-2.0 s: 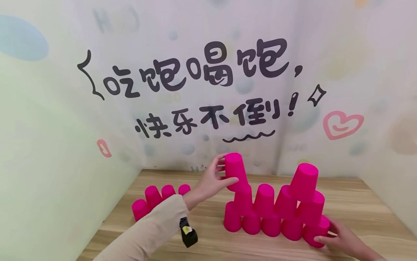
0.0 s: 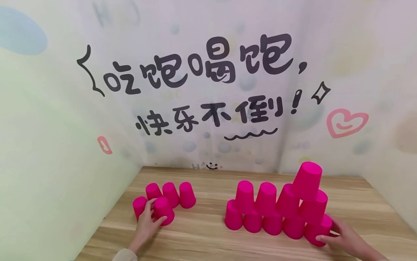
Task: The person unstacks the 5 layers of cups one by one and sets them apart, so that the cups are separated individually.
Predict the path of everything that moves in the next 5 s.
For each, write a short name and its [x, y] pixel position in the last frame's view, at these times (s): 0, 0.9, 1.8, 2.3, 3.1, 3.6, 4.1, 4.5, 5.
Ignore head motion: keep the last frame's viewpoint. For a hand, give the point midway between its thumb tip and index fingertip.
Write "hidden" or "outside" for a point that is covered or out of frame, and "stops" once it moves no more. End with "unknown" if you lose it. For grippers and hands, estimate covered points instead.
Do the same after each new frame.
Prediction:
pink plastic cup: [307, 181] [307, 181] [307, 181] [307, 181] [307, 181] [308, 180] [308, 178] [298, 169] [262, 167]
left hand: [161, 207] [157, 205] [198, 171] [252, 182] [305, 173] [310, 174] [310, 174] [300, 165] [265, 163]

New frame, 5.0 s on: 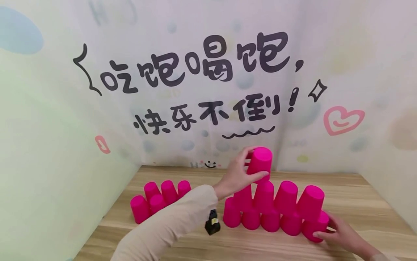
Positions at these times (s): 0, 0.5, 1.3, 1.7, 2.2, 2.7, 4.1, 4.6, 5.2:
pink plastic cup: [260, 165] [212, 175] [181, 203] [177, 207] stops
pink plastic cup: [242, 199] [242, 199] [242, 199] [242, 199] [242, 199] [242, 199] [243, 193] [242, 193] [224, 177]
left hand: [262, 161] [213, 171] [182, 198] [178, 202] [175, 202] [178, 190] [243, 189] [242, 190] [221, 173]

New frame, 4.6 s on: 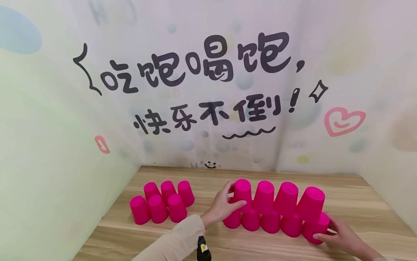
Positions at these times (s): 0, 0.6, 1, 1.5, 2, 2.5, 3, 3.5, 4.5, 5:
pink plastic cup: [242, 194] [224, 178] [201, 170] [200, 178] [203, 192] stops
left hand: [242, 190] [221, 173] [199, 166] [198, 174] [201, 188] [201, 192] [203, 184] [202, 183] [236, 163] [268, 187]

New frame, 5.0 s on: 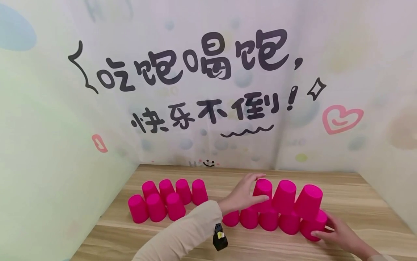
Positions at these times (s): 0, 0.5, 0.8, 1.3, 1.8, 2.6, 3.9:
pink plastic cup: [263, 195] [263, 195] [261, 192] [225, 177] [201, 194] [194, 206] [193, 208]
left hand: [266, 185] [265, 188] [264, 184] [228, 169] [204, 186] [196, 200] [220, 171]

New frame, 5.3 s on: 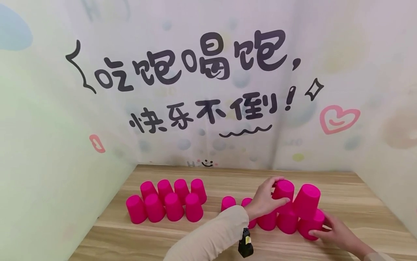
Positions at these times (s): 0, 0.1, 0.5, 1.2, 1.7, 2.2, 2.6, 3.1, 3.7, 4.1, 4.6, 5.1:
pink plastic cup: [283, 196] [283, 195] [267, 178] [200, 164] [147, 172] [121, 200] [116, 215] [121, 226] [123, 226] stops
left hand: [286, 188] [286, 187] [270, 170] [199, 156] [144, 165] [116, 194] [110, 208] [118, 216] [122, 216] [121, 218] [118, 202] [163, 181]

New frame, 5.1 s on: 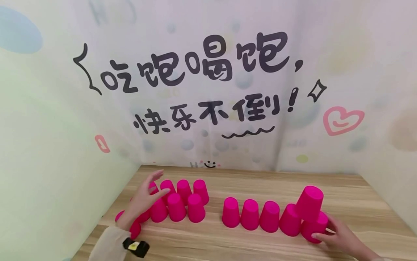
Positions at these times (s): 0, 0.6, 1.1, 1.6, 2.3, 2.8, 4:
pink plastic cup: [309, 203] [309, 203] [309, 203] [310, 202] [307, 200] [291, 185] [189, 183]
left hand: [166, 180] [238, 177] [294, 188] [313, 191] [310, 192] [289, 177] [186, 174]

